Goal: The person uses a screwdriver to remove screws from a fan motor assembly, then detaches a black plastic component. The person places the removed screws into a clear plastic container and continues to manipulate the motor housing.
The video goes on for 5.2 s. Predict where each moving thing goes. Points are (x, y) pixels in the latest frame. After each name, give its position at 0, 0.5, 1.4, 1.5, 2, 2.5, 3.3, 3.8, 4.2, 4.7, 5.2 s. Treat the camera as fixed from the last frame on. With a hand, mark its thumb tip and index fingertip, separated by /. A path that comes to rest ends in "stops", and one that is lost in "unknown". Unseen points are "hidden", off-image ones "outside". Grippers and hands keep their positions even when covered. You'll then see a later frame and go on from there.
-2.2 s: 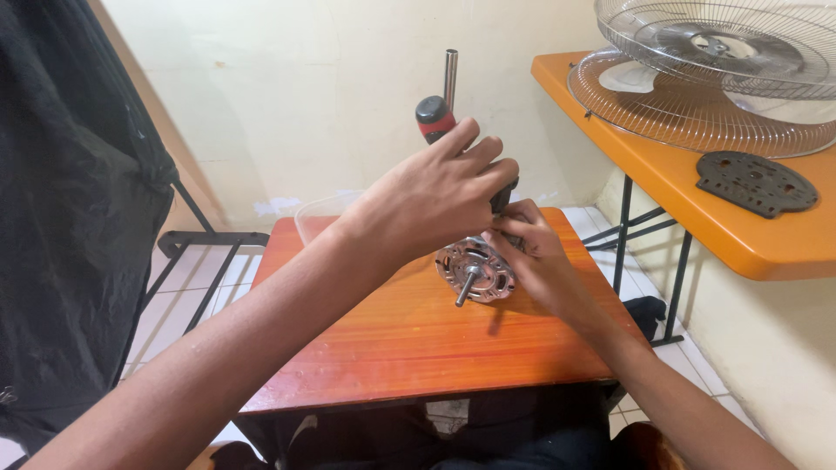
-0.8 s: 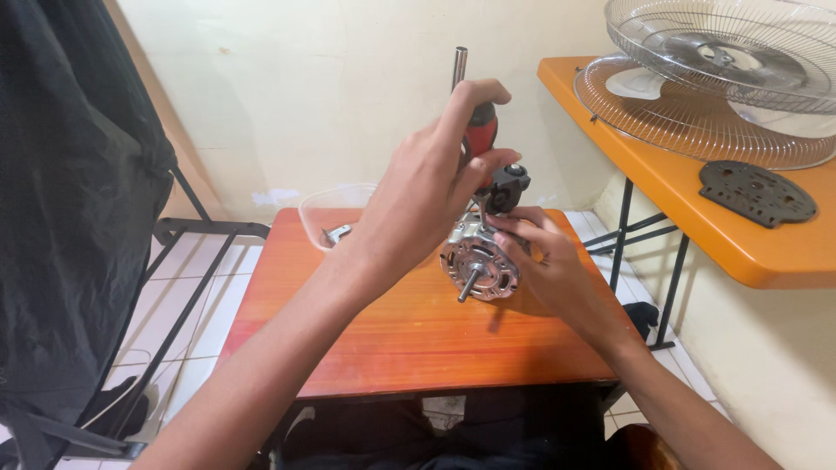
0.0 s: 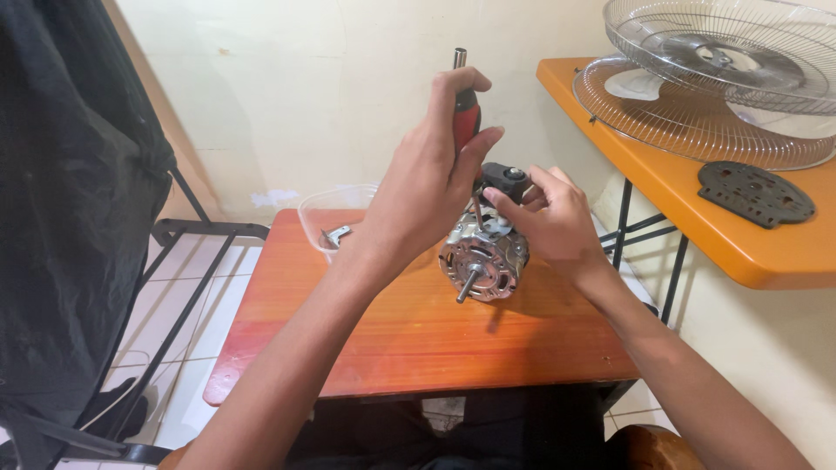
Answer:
red and black screwdriver: (470, 150) (499, 138) (488, 138) (486, 138) (485, 137) (475, 130) (490, 113) (483, 114) (483, 119) (465, 126) (471, 139)
left hand: (493, 127)/(477, 80) (516, 129)/(518, 61) (499, 127)/(508, 56) (500, 128)/(507, 55) (493, 134)/(500, 62) (486, 124)/(480, 59) (495, 107)/(518, 63) (496, 107)/(503, 75) (490, 102)/(502, 73) (480, 106)/(477, 66) (482, 125)/(471, 96)
right hand: (490, 197)/(512, 197) (492, 199)/(504, 188) (474, 242)/(495, 191) (474, 239)/(503, 202) (483, 230)/(490, 202) (472, 255)/(501, 209) (474, 263)/(508, 220) (473, 268)/(509, 220) (476, 262)/(519, 219) (487, 173)/(458, 177) (483, 182)/(459, 183)

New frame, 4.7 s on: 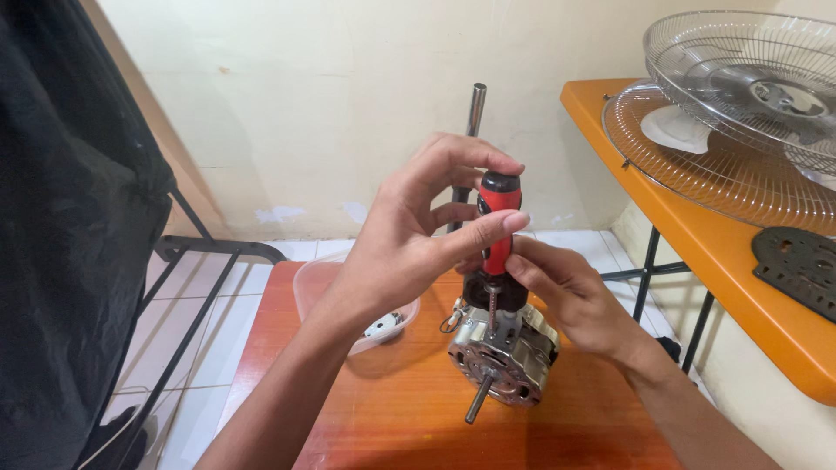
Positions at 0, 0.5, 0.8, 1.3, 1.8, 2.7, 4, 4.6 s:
red and black screwdriver: (496, 245) (502, 251) (519, 252) (512, 255) (523, 271) (533, 281) (506, 297) (596, 322)
metal fan motor with black plastic mount: (503, 347) (505, 353) (511, 351) (509, 356) (517, 368) (515, 372) (519, 370) (524, 375)
left hand: (517, 223)/(514, 166) (517, 240)/(502, 192) (526, 227)/(517, 185) (533, 193)/(532, 154) (544, 195)/(554, 174) (549, 174)/(558, 214) (532, 178)/(530, 245) (671, 233)/(614, 264)
right hand: (515, 263)/(479, 259) (509, 270)/(479, 259) (498, 284)/(497, 260) (488, 355)/(527, 291) (493, 377)/(532, 317) (500, 384)/(526, 329) (499, 373)/(538, 320) (506, 376)/(550, 327)

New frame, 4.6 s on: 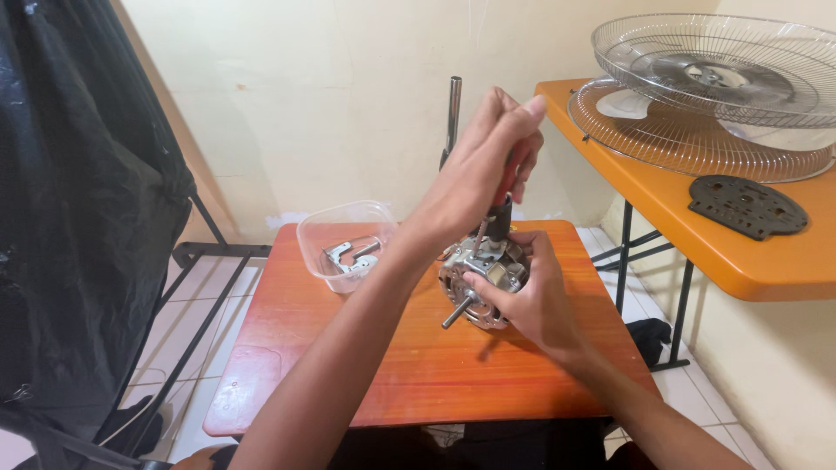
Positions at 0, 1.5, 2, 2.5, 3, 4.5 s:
red and black screwdriver: (503, 180) (455, 175) (481, 178) (480, 178) (465, 175) (472, 167)
left hand: (531, 104)/(512, 142) (428, 85)/(452, 127) (481, 108)/(493, 164) (460, 99)/(495, 154) (447, 89)/(464, 153) (445, 96)/(485, 149)
right hand: (468, 277)/(502, 240) (469, 280)/(498, 242) (469, 285)/(504, 237) (469, 284)/(506, 237) (471, 285)/(498, 239) (491, 282)/(510, 229)

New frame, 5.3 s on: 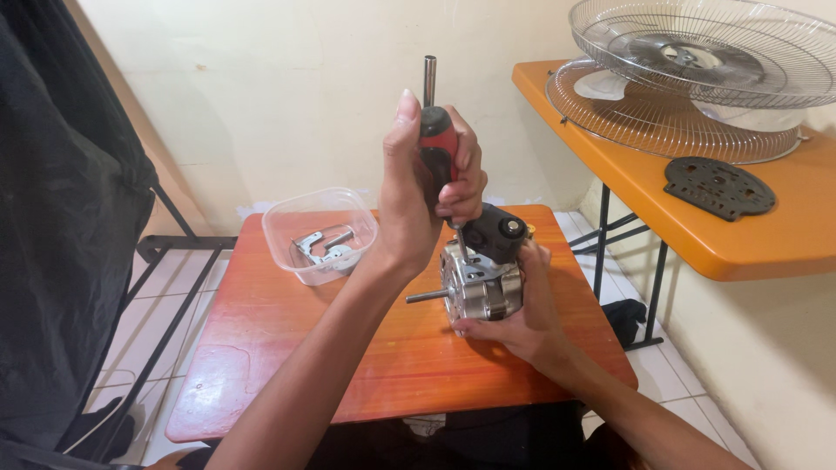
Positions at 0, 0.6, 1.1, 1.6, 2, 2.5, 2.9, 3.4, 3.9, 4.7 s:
red and black screwdriver: (445, 180) (450, 182) (460, 168) (481, 182) (476, 172) (438, 174) (445, 172) (447, 169) (451, 170) (443, 159)
left hand: (400, 96)/(452, 164) (412, 102)/(459, 170) (425, 104)/(484, 141) (487, 118)/(502, 160) (491, 92)/(498, 146) (437, 90)/(451, 111) (456, 101)/(465, 115) (449, 95)/(468, 115) (455, 99)/(474, 117) (422, 77)/(449, 110)
right hand: (455, 328)/(502, 239) (522, 270)/(519, 264) (516, 270)/(503, 254) (514, 267)/(497, 246) (513, 264)/(495, 244) (511, 259)/(505, 250) (515, 273)/(501, 248) (507, 296)/(504, 263) stops

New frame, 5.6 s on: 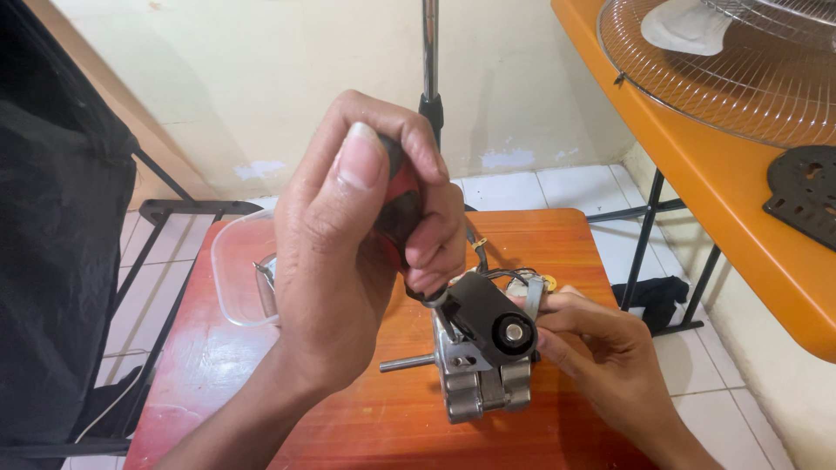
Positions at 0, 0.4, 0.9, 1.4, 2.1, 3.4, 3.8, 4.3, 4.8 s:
red and black screwdriver: (402, 232) (418, 233) (419, 229) (358, 231) (467, 287) (430, 297) (435, 299) (444, 310) (430, 343)
metal fan motor with black plastic mount: (483, 359) (482, 369) (482, 365) (490, 354) (495, 356) (494, 378) (493, 381) (493, 377) (500, 376)
left hand: (363, 116)/(419, 168) (380, 118)/(431, 176) (395, 140)/(440, 177) (344, 195)/(371, 212) (493, 332)/(568, 155) (483, 331)/(483, 169) (489, 335)/(482, 164) (488, 353)/(501, 186) (480, 385)/(471, 223)
right hand: (535, 339)/(523, 333) (537, 359)/(529, 352) (532, 369)/(525, 347) (530, 374)/(520, 315) (533, 352)/(537, 317) (515, 353)/(490, 307) (518, 351)/(486, 315) (514, 347)/(481, 313) (545, 400)/(513, 339)

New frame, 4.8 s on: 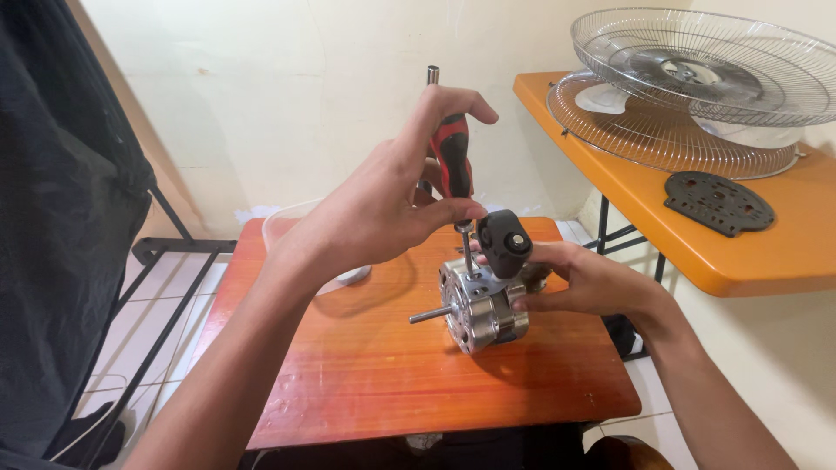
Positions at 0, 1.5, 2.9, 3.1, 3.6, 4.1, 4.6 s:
red and black screwdriver: (457, 183) (474, 184) (508, 185) (504, 186) (508, 182) (494, 174) (497, 175)
left hand: (480, 213)/(479, 114) (488, 220)/(494, 92) (524, 209)/(528, 101) (534, 230)/(519, 115) (540, 264)/(524, 96) (527, 256)/(497, 88) (516, 246)/(501, 99)
right hand: (517, 310)/(494, 276) (522, 282)/(504, 265) (507, 318)/(503, 267) (514, 298)/(503, 268) (523, 284)/(514, 268) (527, 287)/(524, 282) (519, 285)/(508, 270)

